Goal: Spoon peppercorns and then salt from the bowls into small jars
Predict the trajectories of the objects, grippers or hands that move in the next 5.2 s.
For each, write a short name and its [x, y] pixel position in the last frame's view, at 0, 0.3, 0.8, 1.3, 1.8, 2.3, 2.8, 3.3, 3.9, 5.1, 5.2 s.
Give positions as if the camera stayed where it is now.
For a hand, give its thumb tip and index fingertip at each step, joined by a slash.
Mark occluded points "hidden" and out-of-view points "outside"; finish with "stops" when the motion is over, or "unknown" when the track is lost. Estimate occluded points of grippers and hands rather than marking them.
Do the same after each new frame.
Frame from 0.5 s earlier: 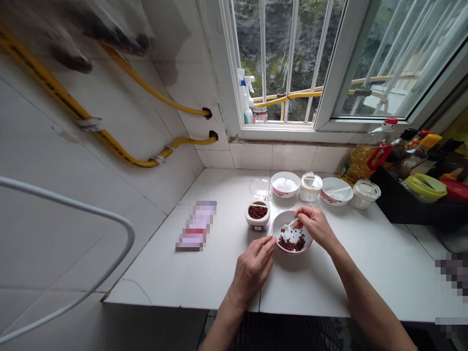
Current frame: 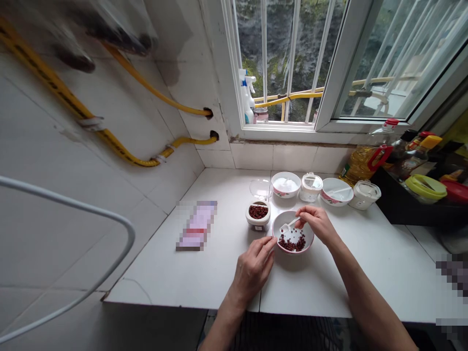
small white plastic spoon: [292, 223] [284, 210] [287, 204] [285, 231] [291, 225] [274, 201] [291, 211] [310, 240] [295, 225] stops
right hand: [299, 214]/[296, 217] [295, 205]/[291, 207] [298, 204]/[293, 204] [292, 222]/[290, 228] [297, 214]/[296, 218] [284, 201]/[279, 202] [301, 207]/[297, 210] [310, 224]/[308, 234] [299, 216]/[297, 224] stops

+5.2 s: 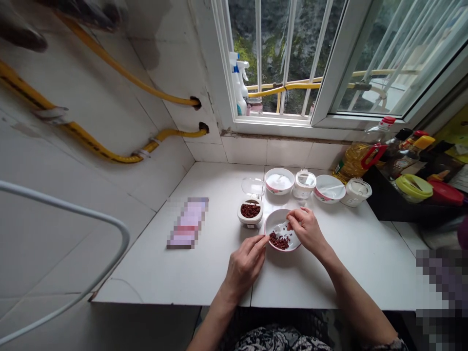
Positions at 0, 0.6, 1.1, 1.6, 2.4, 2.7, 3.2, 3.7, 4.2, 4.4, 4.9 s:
small white plastic spoon: [285, 225] [282, 227] [285, 223] [266, 199] [285, 223] [279, 227] [285, 223] [283, 224] [275, 208] [262, 205] [286, 216]
right hand: [288, 216]/[287, 224] [286, 217]/[286, 223] [290, 213]/[290, 218] [278, 198]/[274, 200] [290, 215]/[285, 221] [286, 218]/[282, 225] [290, 216]/[287, 222] [290, 215]/[288, 221] [287, 203]/[285, 205] [278, 206]/[272, 208] [295, 210]/[290, 215]

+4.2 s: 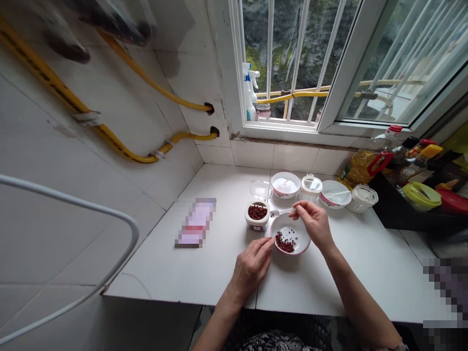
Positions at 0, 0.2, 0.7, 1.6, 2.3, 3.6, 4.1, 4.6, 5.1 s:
small white plastic spoon: [282, 212] [270, 208] [293, 220] [290, 225] [282, 210] [287, 228] [291, 225] stops
right hand: [295, 206]/[292, 209] [285, 209]/[279, 211] [301, 214]/[297, 218] [299, 216]/[297, 220] [294, 207]/[292, 209] [296, 220]/[293, 223] [300, 217]/[297, 219] stops

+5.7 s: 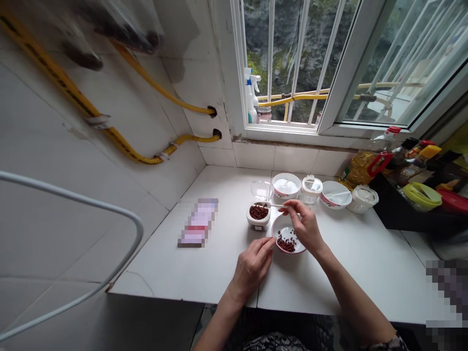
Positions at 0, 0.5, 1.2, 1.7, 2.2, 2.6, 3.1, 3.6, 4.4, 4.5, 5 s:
small white plastic spoon: [273, 206] [288, 212] [292, 227] [291, 225] [283, 207] [272, 206] [289, 227] stops
right hand: [287, 207]/[283, 207] [300, 210]/[294, 210] [299, 219]/[296, 222] [300, 217]/[297, 220] [294, 205]/[291, 206] [284, 210]/[276, 210] [296, 220]/[291, 225] [298, 218]/[295, 221] [300, 216]/[297, 218] stops

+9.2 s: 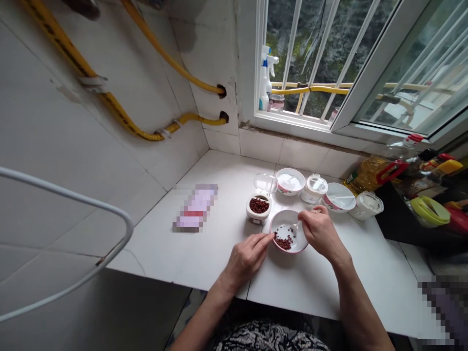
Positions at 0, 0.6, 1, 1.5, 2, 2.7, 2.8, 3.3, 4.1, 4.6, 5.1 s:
small white plastic spoon: [298, 224] [290, 232] [289, 230] [291, 226] [289, 226] [290, 226] [291, 226] [289, 218] [292, 221] [288, 225] [290, 219]
right hand: [304, 219]/[297, 225] [298, 224]/[292, 230] [296, 222]/[291, 228] [299, 218]/[296, 222] [297, 218]/[294, 222] [298, 218]/[295, 221] [299, 218]/[296, 220] [300, 211]/[297, 213] [302, 215]/[297, 219] [298, 218]/[294, 220] [302, 212]/[299, 214]

